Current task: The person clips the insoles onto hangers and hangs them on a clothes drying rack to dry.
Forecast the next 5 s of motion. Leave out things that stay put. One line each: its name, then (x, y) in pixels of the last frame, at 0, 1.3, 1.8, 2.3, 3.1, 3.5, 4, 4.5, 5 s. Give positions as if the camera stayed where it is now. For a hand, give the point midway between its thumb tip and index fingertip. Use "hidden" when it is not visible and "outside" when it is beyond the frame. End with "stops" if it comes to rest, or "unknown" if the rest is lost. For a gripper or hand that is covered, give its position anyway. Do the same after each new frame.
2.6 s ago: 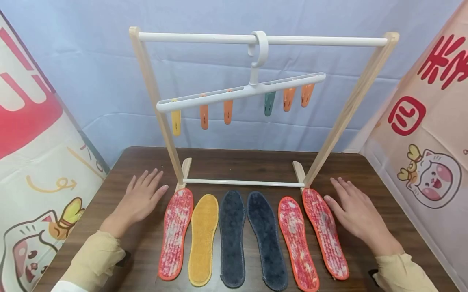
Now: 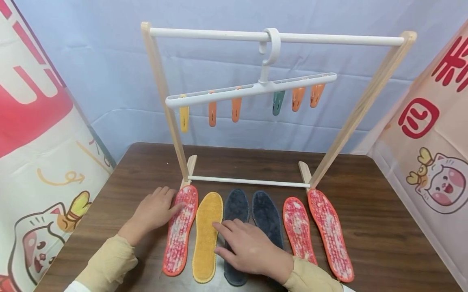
red and white patterned insole: (180, 230) (180, 229) (180, 223) (182, 221) (189, 218) (195, 215) (203, 211) (210, 207) (216, 204)
left hand: (185, 200) (184, 199) (182, 196) (183, 193) (190, 189) (197, 188) (204, 182) (212, 178) (220, 175)
right hand: (218, 237) (194, 255) (192, 239) (191, 240) (196, 239) (202, 235) (208, 231) (214, 226) (220, 222)

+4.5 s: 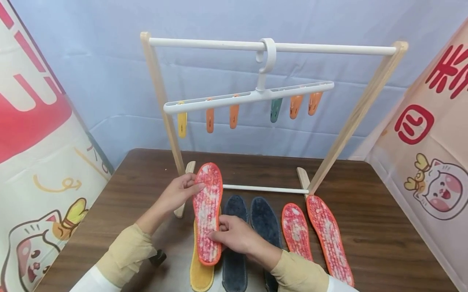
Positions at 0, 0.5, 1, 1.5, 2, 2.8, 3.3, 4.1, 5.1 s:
red and white patterned insole: (208, 213) (214, 210) (220, 207) (219, 203) (218, 200) (215, 197) (211, 195) (206, 191) (203, 189)
left hand: (210, 183) (218, 180) (223, 178) (222, 173) (220, 171) (215, 167) (209, 164) (202, 162) (196, 159)
right hand: (213, 232) (218, 229) (224, 225) (224, 220) (223, 217) (221, 214) (218, 212) (215, 208) (211, 204)

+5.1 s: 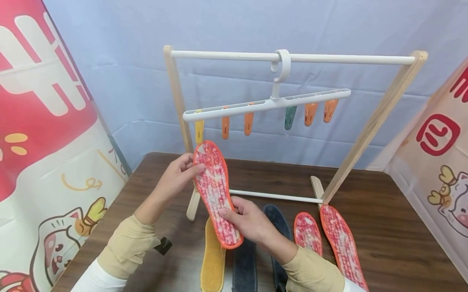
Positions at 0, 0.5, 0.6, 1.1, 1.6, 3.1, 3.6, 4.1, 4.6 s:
left hand: (210, 164) (210, 160) (210, 158) (204, 143) (206, 130) (207, 120) stops

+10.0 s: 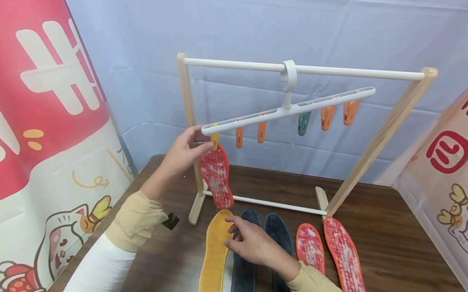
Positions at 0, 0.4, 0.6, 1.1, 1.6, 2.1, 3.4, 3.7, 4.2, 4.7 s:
left hand: (217, 136) (211, 144) (207, 148) (201, 162) (202, 174) (204, 185) (217, 211) (218, 213) (219, 215) (220, 225)
right hand: (227, 231) (226, 233) (226, 234) (226, 236) (227, 240) (226, 247) (225, 259) stops

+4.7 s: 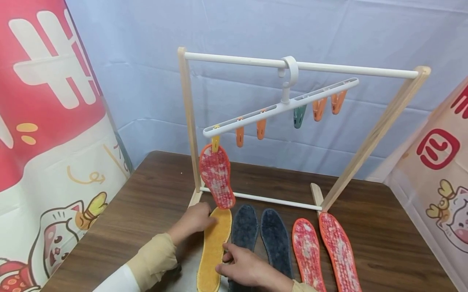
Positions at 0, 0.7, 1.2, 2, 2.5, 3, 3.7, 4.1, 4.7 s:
yellow insole: (214, 251) (214, 248) (213, 248) (212, 258) (214, 260) (217, 254) (225, 247) (229, 244) (232, 238)
left hand: (218, 221) (217, 218) (216, 219) (212, 230) (214, 233) (218, 226) (229, 217) (232, 211) (234, 204)
right hand: (224, 255) (226, 250) (223, 262) (222, 268) (227, 274) (227, 272) (231, 266) (233, 259) (234, 248)

